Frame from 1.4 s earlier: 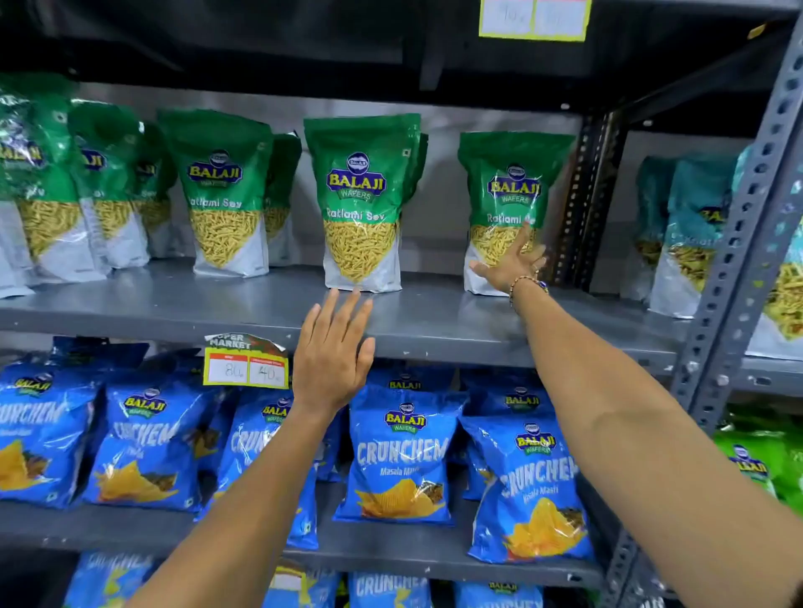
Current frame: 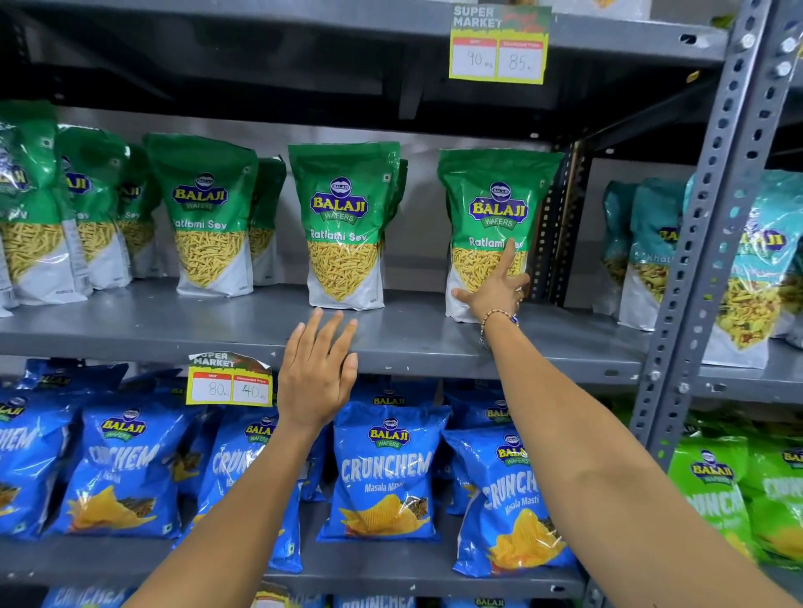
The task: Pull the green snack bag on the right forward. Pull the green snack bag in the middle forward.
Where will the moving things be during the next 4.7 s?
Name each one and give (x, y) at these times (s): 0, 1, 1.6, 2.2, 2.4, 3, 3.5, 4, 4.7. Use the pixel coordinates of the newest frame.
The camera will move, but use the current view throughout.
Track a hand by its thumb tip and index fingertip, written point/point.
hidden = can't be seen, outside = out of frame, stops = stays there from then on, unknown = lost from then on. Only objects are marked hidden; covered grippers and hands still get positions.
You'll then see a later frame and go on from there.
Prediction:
green Balaji Ratlami Sev bag: (494, 232) (506, 230) (510, 231) (515, 242) stops
green Balaji Ratlami Sev bag: (345, 226) (345, 226) (345, 226) (345, 226) (344, 221) (352, 221) (338, 220) (328, 221) (323, 218)
left hand: (349, 343)/(345, 317) (349, 347)/(346, 318) (350, 348)/(346, 319) (150, 338)/(151, 313) (139, 333)/(147, 309) (132, 325)/(148, 302) (130, 326)/(143, 303) (131, 329)/(144, 306) (135, 334)/(147, 312)
right hand: (455, 294)/(513, 242) (461, 303)/(530, 246) (458, 300)/(543, 247) (343, 273)/(356, 246) (310, 265)/(357, 241) (310, 285)/(366, 239) (296, 289)/(349, 238) (285, 297)/(341, 241) (275, 308)/(336, 242)

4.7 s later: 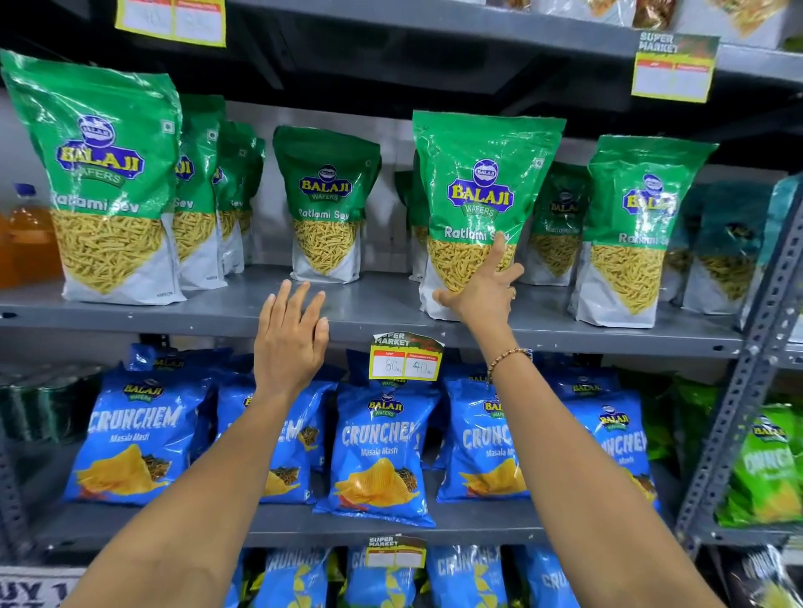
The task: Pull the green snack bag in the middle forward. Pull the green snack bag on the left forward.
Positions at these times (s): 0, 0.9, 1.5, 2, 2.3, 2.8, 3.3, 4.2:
left hand: (320, 317)/(315, 297) (225, 309)/(212, 287) (206, 312)/(206, 283) (204, 309)/(206, 281) (203, 310)/(205, 281) (204, 310)/(206, 285) (203, 312)/(207, 288) (202, 313)/(204, 294)
right hand: (439, 293)/(500, 235) (389, 256)/(418, 224) (296, 245)/(340, 214) (288, 252)/(340, 211) (300, 259)/(336, 207) (294, 261)/(335, 209) (281, 272)/(331, 210) (269, 283)/(320, 212)

